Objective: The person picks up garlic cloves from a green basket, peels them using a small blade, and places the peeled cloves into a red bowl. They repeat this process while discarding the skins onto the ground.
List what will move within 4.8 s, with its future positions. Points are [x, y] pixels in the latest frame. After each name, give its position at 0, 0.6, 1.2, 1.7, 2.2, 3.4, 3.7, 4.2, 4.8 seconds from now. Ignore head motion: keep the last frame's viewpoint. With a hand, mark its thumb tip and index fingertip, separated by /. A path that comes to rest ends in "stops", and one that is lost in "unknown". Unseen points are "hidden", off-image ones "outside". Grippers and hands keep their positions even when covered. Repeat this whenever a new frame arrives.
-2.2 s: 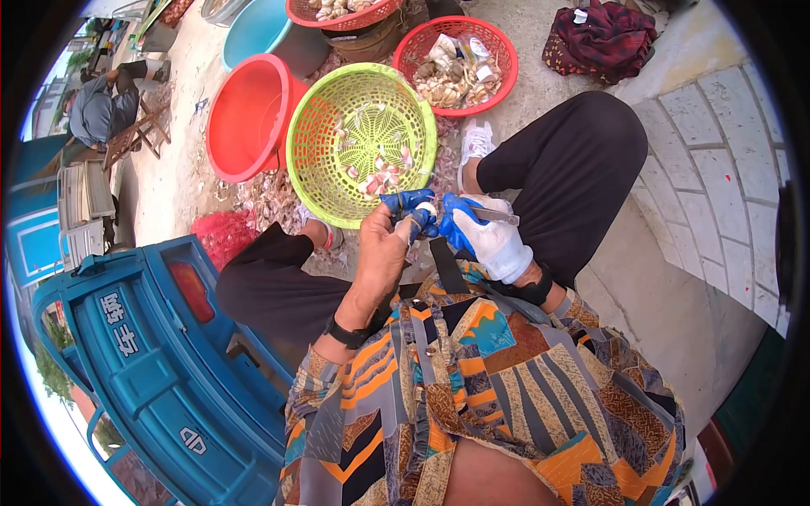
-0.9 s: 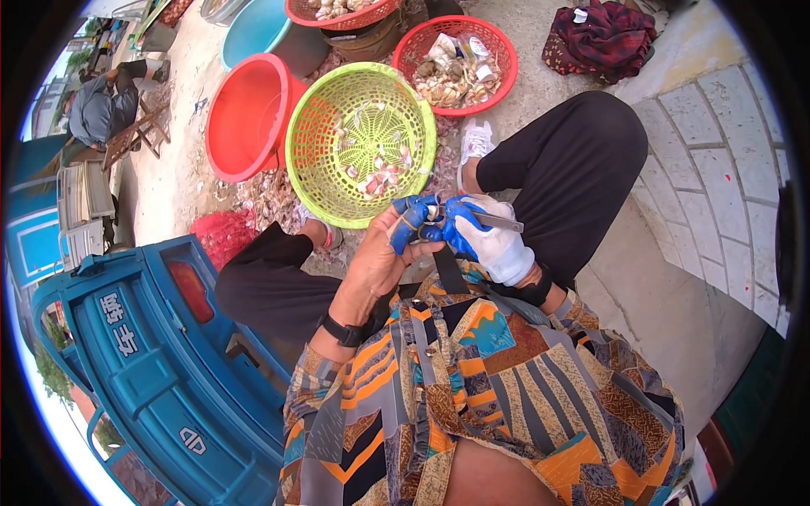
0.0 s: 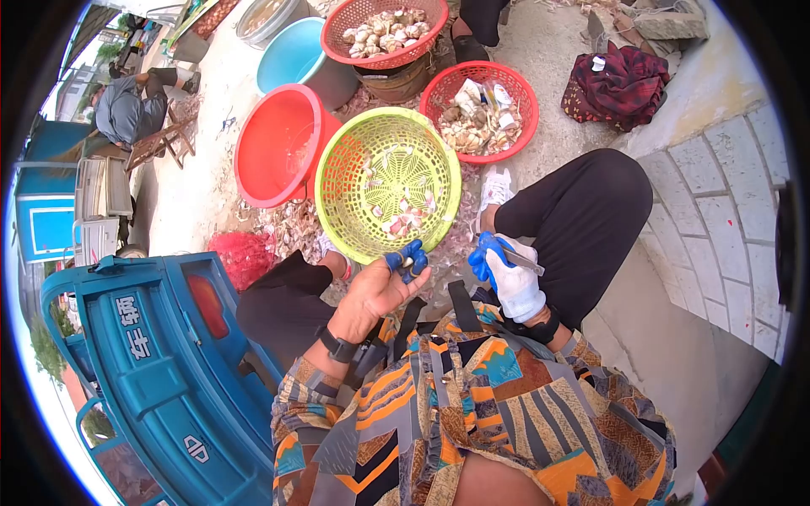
small metal blade: [516, 258] [500, 257] [486, 254] [501, 254] [505, 257] [500, 265] stops
left hand: [400, 246]/[414, 239] [368, 192]/[361, 191] [399, 206]/[395, 200] [446, 263]/[455, 240] [449, 268]/[457, 246] [448, 275]/[457, 262] [446, 272]/[455, 262] [439, 255]/[449, 245] [450, 264]/[455, 257]
right hand: [484, 245]/[478, 253] [467, 252]/[469, 251] [461, 254]/[468, 245] [480, 252]/[465, 247] [487, 257]/[468, 251] [476, 266]/[467, 256] [479, 261]/[464, 257] [468, 274]/[465, 264] [471, 267]/[475, 255]

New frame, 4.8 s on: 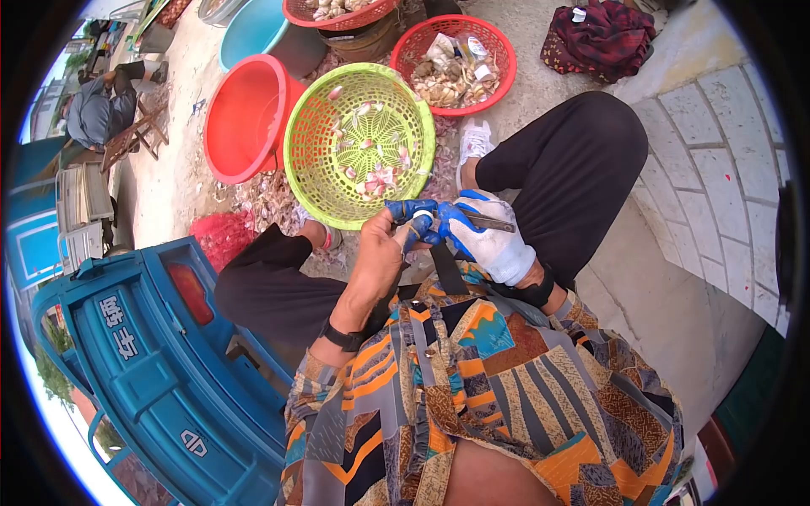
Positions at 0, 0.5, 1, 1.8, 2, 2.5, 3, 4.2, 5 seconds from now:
small metal blade: [482, 221] [487, 214] [490, 210] [492, 211] [489, 213] [493, 214] [493, 207] [489, 219] [502, 203]
garlic clove: [423, 216] [428, 201] [431, 205] [432, 201] [431, 202] [432, 203] [434, 215] [436, 219] [381, 191]
left hand: [425, 220]/[431, 212] [420, 209]/[425, 201] [426, 214]/[428, 204] [427, 211]/[427, 202] [427, 211]/[425, 202] [424, 211]/[429, 203] [428, 222]/[433, 212] [417, 215]/[428, 203] [373, 199]/[384, 188]
right hand: [448, 222]/[452, 208] [453, 215]/[444, 216] [458, 205]/[447, 203] [459, 209]/[452, 202] [459, 210]/[452, 202] [457, 212]/[454, 205] [467, 197]/[449, 219] [450, 226]/[447, 214] [477, 191]/[461, 191]

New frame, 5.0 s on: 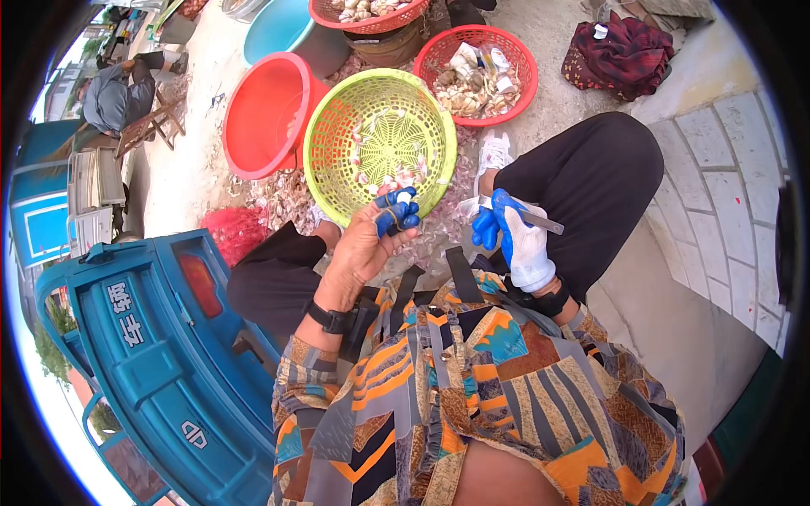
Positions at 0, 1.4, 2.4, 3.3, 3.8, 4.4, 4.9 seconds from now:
small metal blade: [523, 216] [500, 228] [494, 233] [497, 221] stops
garlic clove: hidden [429, 198] [443, 220] [447, 231] [447, 236] [450, 228] [451, 229]
left hand: [397, 204]/[407, 194] [414, 195]/[429, 181] [444, 229]/[450, 215] [439, 247]/[440, 225] [450, 246]/[449, 230] [445, 243]/[451, 224] [450, 242]/[456, 225]
right hand: [499, 203]/[483, 202] [463, 238]/[463, 226] [467, 231]/[475, 207] [473, 220]/[454, 200] [476, 222]/[456, 210] [476, 218]/[461, 197] [475, 219]/[459, 200]

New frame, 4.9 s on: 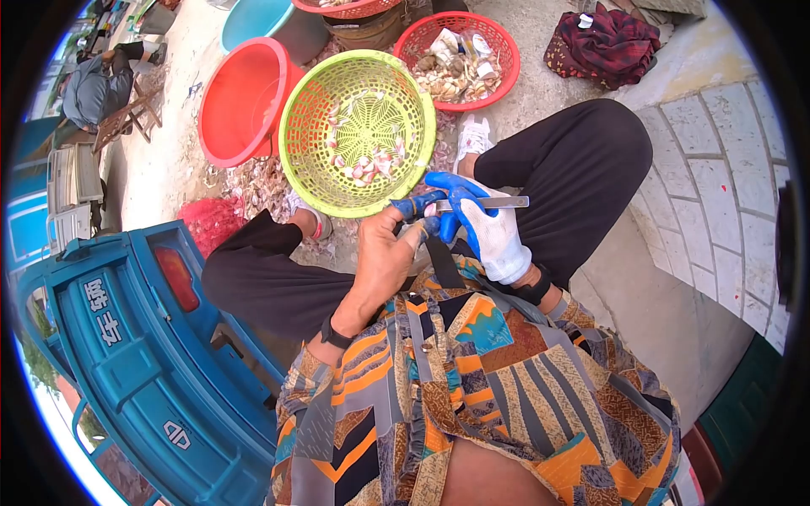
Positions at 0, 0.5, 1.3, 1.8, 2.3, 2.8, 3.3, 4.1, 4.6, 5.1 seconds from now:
garlic clove: [430, 210] [407, 196] [415, 202] [422, 205] [424, 204] [419, 213] [424, 212] hidden hidden hidden
left hand: [429, 224]/[435, 207] [404, 201]/[409, 184] [413, 207]/[413, 188] [419, 210]/[420, 193] [425, 209]/[425, 195] [426, 221]/[426, 203] [422, 223]/[434, 203] [302, 121]/[303, 122] [349, 173]/[345, 166] [371, 164]/[384, 157]
right hand: [455, 198]/[438, 179] [455, 207]/[445, 187] [456, 200]/[438, 187] [457, 202]/[443, 177] [449, 208]/[439, 183] [443, 208]/[431, 186] [454, 198]/[448, 169] [465, 181]/[458, 154] [450, 182]/[444, 155] [447, 191]/[441, 161]

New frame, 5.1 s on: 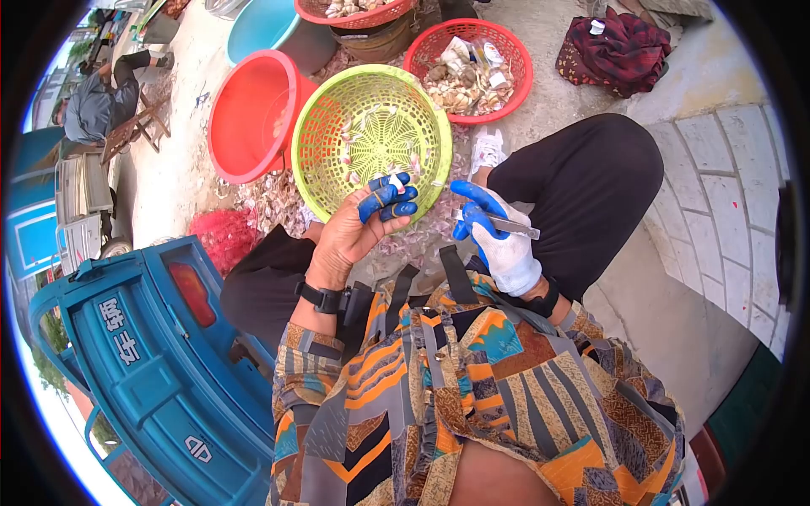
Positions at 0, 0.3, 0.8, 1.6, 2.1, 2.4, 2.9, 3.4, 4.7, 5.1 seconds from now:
small metal blade: [501, 224] [495, 234] [501, 233] [514, 235] [515, 228] [512, 221] [502, 234] [502, 227] [497, 248] [516, 225]
garlic clove: [396, 183] [431, 204] [445, 220] [465, 219] [464, 223] [457, 226] [448, 226] [437, 223] hidden [415, 222]
left hand: [389, 190]/[402, 181] [421, 210]/[432, 202] [424, 223]/[441, 214] [450, 226]/[458, 215] [455, 230]/[465, 224] [442, 227]/[456, 225] [443, 239]/[443, 226] [435, 236]/[440, 218] [439, 231]/[447, 222] [398, 219]/[409, 201]
right hand: [466, 219]/[460, 189] [462, 229]/[456, 201] [471, 226]/[455, 203] [482, 219]/[466, 203] [488, 222]/[462, 207] [509, 208]/[465, 202] [468, 226]/[456, 208] [469, 225]/[460, 212] [467, 238]/[458, 209] [488, 212]/[477, 186]

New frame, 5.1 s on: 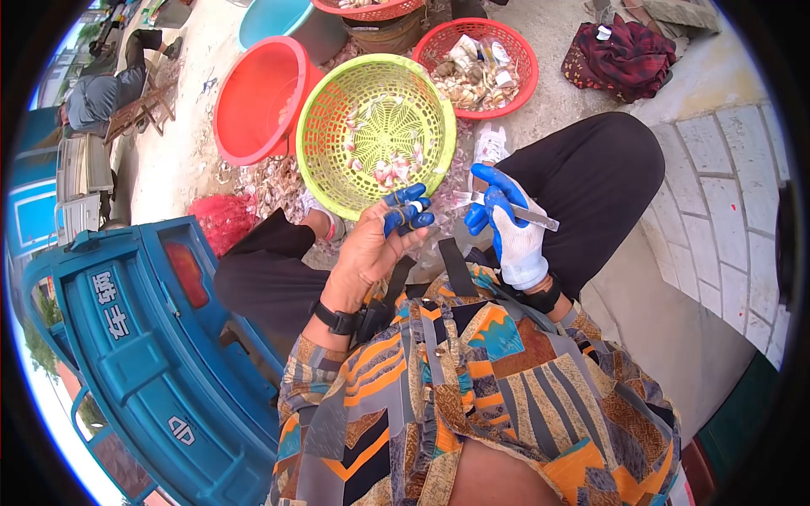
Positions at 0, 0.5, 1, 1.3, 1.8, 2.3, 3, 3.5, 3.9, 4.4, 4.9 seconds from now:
small metal blade: [518, 211] [506, 208] [499, 205] [501, 211] [503, 213] [487, 214] [488, 203] [497, 202] [492, 205] [500, 199] [490, 205]
garlic clove: hidden hidden hidden hidden [389, 163] [432, 214] [435, 202] [442, 204] [439, 207] [428, 207] [436, 214]
left hand: [400, 201]/[411, 186] [333, 147]/[332, 143] [382, 171]/[382, 166] [384, 175]/[380, 171] [385, 171]/[394, 157] [427, 225]/[428, 197] [433, 209]/[433, 189] [438, 212]/[440, 196] [430, 219]/[437, 200] [420, 210]/[421, 192] [424, 224]/[432, 194]
right hand: [490, 196]/[481, 171] [476, 199]/[469, 170] [463, 197]/[459, 168] [467, 203]/[460, 172] [473, 212]/[467, 183] [452, 211]/[455, 175] [464, 204]/[459, 171] [475, 200]/[470, 170] [469, 198]/[461, 178] [470, 199]/[472, 169] [462, 206]/[454, 185]

